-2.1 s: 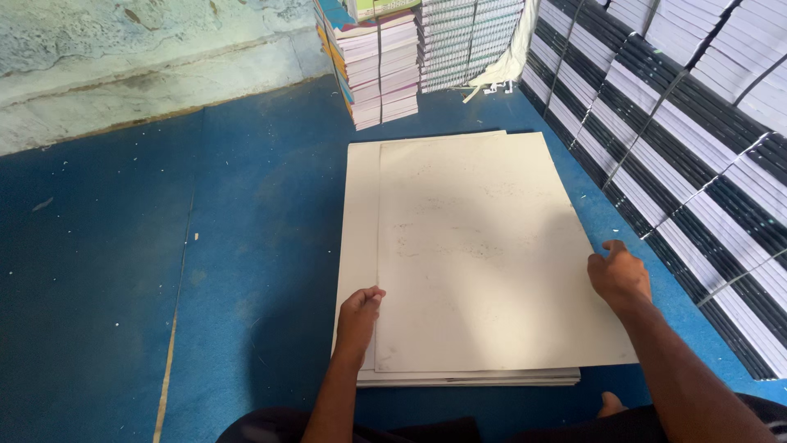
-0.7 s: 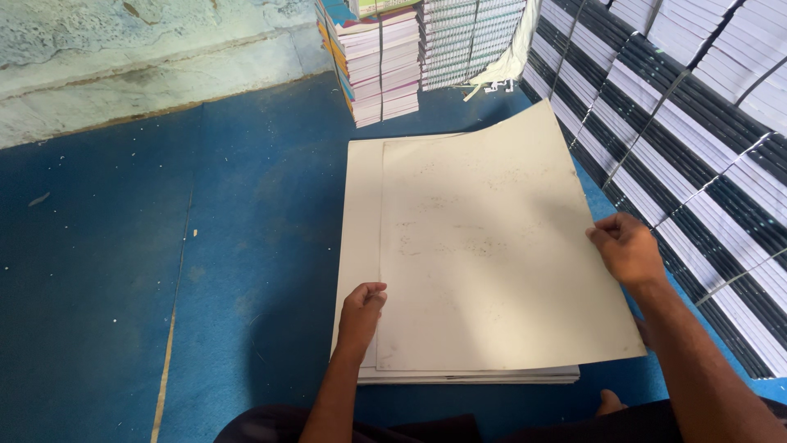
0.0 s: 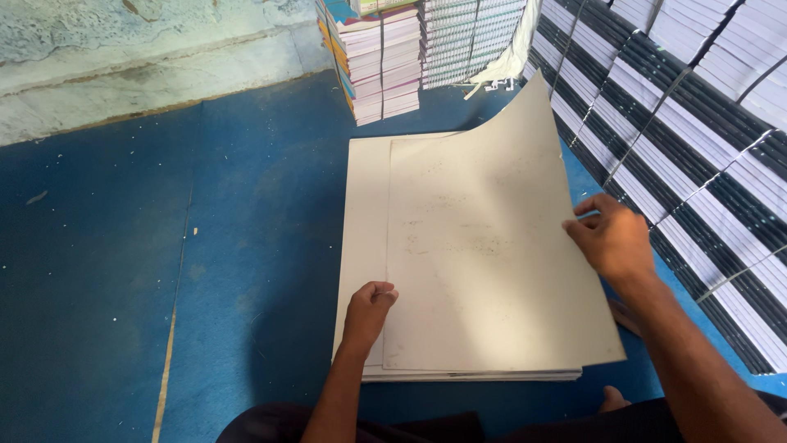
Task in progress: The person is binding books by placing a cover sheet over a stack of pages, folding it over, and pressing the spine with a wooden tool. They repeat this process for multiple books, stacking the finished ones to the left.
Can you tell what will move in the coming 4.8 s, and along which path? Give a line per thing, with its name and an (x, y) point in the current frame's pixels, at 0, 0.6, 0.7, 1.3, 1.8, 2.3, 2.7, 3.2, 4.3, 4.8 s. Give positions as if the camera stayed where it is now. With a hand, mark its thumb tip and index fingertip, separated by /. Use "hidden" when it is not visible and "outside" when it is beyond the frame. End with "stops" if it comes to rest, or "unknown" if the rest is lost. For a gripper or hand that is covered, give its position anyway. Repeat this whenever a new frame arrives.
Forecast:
printed noteX cover sheet with pages: (489, 244) (463, 250) (461, 249) (450, 232) (433, 230) (438, 234) (436, 240) (438, 243) stops
left hand: (394, 292)/(393, 289) (396, 295)/(392, 289) (394, 294)/(392, 289) (406, 264)/(411, 290) (399, 276)/(395, 297) (399, 274)/(371, 268) (404, 282)/(388, 280) (400, 286)/(388, 288) (394, 288)/(387, 276) (390, 284)/(385, 272)
right hand: (569, 225)/(581, 214) (494, 208)/(500, 199) (483, 213)/(485, 198) (434, 256)/(432, 227) (439, 245)/(447, 219) (442, 241)/(466, 205) (435, 251)/(459, 211) (431, 256)/(453, 214) (429, 259)/(450, 222) (430, 260)/(451, 224)

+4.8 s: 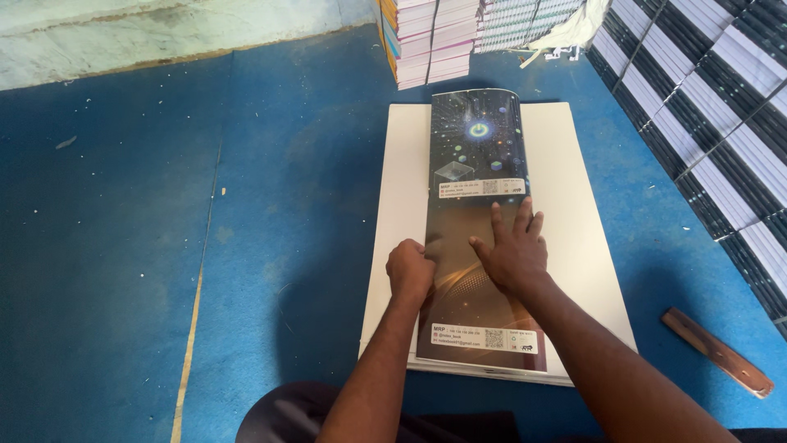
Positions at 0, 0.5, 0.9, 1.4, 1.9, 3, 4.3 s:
wooden creasing tool: (717, 352) (717, 352) (717, 352) (717, 352) (717, 352) (686, 320) (527, 227)
left hand: (425, 262)/(421, 249) (448, 263)/(445, 244) (461, 264)/(451, 198) (459, 264)/(449, 206) (459, 266)/(447, 202) (459, 264)/(464, 200) (463, 260)/(460, 190)
right hand: (472, 240)/(497, 203) (471, 240)/(494, 205) (471, 244)/(492, 209) (504, 247)/(499, 214) (644, 307)/(638, 297) (667, 329)/(678, 303) (524, 233)/(509, 214)

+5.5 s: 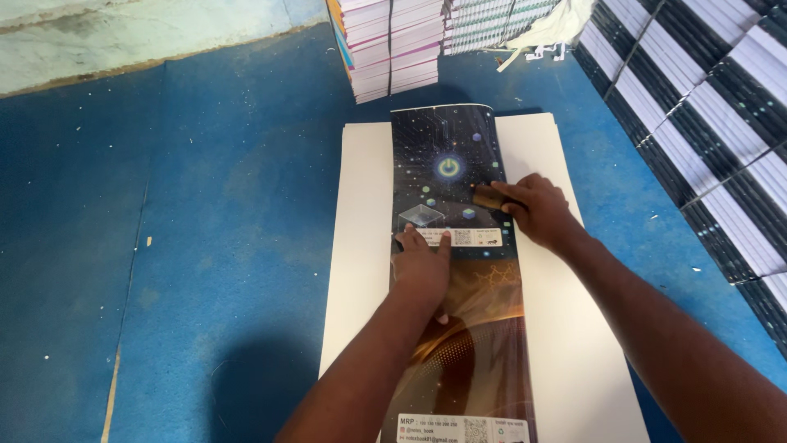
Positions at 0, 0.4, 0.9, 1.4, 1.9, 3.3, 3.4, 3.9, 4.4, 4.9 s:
wooden creasing tool: (510, 202) (505, 172) (505, 140) (502, 133) (507, 185) (531, 362) (531, 378) outside outside (636, 333)
left hand: (435, 318)/(443, 228) (436, 324)/(442, 229) (442, 326)/(444, 227) (442, 320)/(442, 228) (439, 260)/(444, 224) (437, 322)/(440, 228) (436, 324)/(441, 229) (438, 324)/(442, 228) (437, 325)/(443, 228) (438, 311)/(451, 246)
right hand: (505, 206)/(495, 186) (501, 176)/(495, 154) (501, 143)/(502, 122) (496, 136)/(499, 114) (501, 192)/(494, 168) (519, 363)/(507, 338) (518, 375)/(508, 354) outside/(508, 417) outside (615, 323)/(621, 284)

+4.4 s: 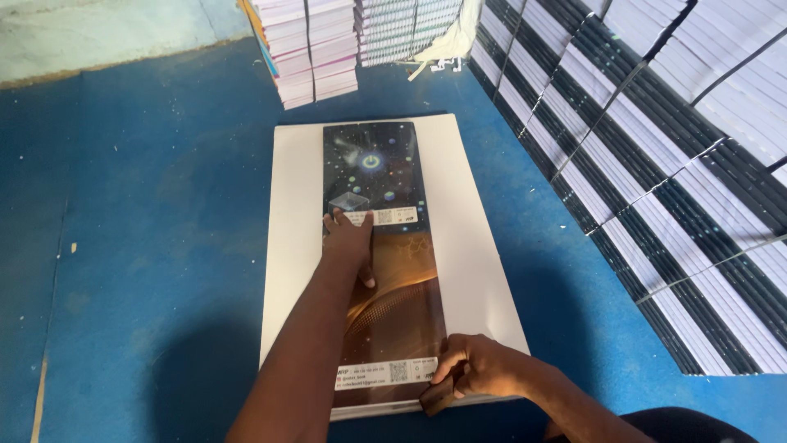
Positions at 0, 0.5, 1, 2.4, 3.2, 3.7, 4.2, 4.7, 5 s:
printed noteX cover sheet with pages: (382, 246) (382, 243) (377, 244) (286, 219) (189, 244) (187, 249) (176, 258) stops
printed noteX cover sheet with pages: (464, 246) (464, 246) (464, 246) (400, 240) (387, 235) (394, 232) (393, 236) (413, 244) (436, 245)
wooden creasing tool: (453, 391) (510, 274) (536, 281) hidden hidden hidden hidden (550, 303) (550, 303)
left hand: (366, 288)/(368, 209) (367, 277)/(375, 224) (433, 279)/(404, 256) (248, 228)/(262, 197) (121, 280)/(129, 255) (156, 274)/(108, 254) (275, 264)/(280, 276) (291, 286)/(298, 269) (323, 286)/(323, 281)
right hand: (452, 397)/(434, 384) (498, 270)/(503, 243) (524, 269)/(535, 268) (488, 277)/(508, 258) (487, 275)/(508, 256) (499, 260)/(507, 251) (502, 261)/(503, 241) (534, 239)/(519, 238) (547, 221)/(539, 224)

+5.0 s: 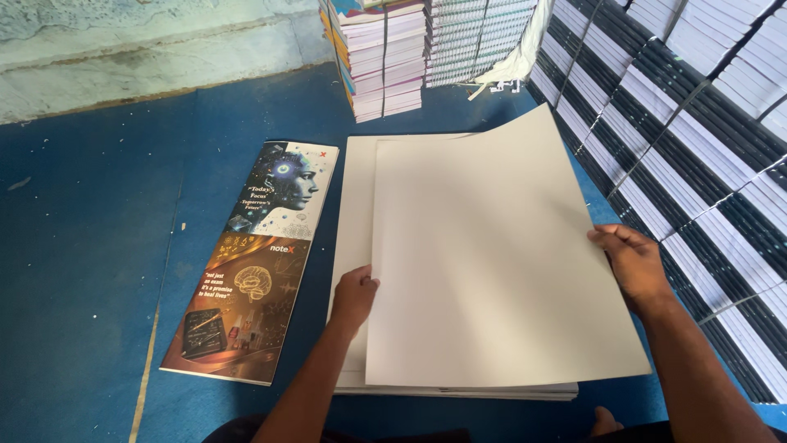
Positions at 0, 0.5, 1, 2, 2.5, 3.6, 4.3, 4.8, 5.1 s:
printed noteX cover sheet with pages: (482, 252) (492, 251) (470, 253) (448, 235) (438, 237) (436, 251) (435, 253) stops
left hand: (374, 284)/(374, 280) (388, 288)/(384, 267) (389, 286)/(387, 273) (394, 255)/(401, 276) (398, 264)/(401, 282) (395, 277)/(378, 265) (390, 282)/(377, 267) stops
right hand: (593, 232)/(586, 235) (587, 214)/(577, 227) (517, 232)/(510, 212) (419, 262)/(418, 236) (422, 261)/(425, 226) (433, 249)/(465, 206) (428, 252)/(461, 210) stops

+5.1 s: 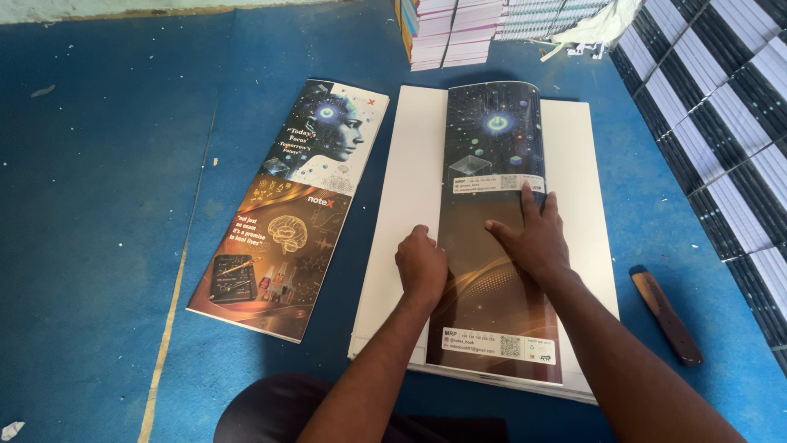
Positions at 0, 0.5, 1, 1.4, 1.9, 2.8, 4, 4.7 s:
left hand: (434, 249)/(427, 231) (435, 242)/(439, 226) (458, 246)/(454, 222) (468, 236)/(474, 204) (474, 238)/(476, 207) (475, 241)/(483, 171) (467, 243)/(488, 181) (479, 240)/(488, 180)
right hand: (487, 225)/(529, 183) (485, 227)/(526, 183) (488, 227)/(525, 188) (487, 225)/(527, 184) (487, 227)/(526, 191) (486, 224)/(524, 189) (606, 251)/(616, 255) (657, 307)/(660, 295)

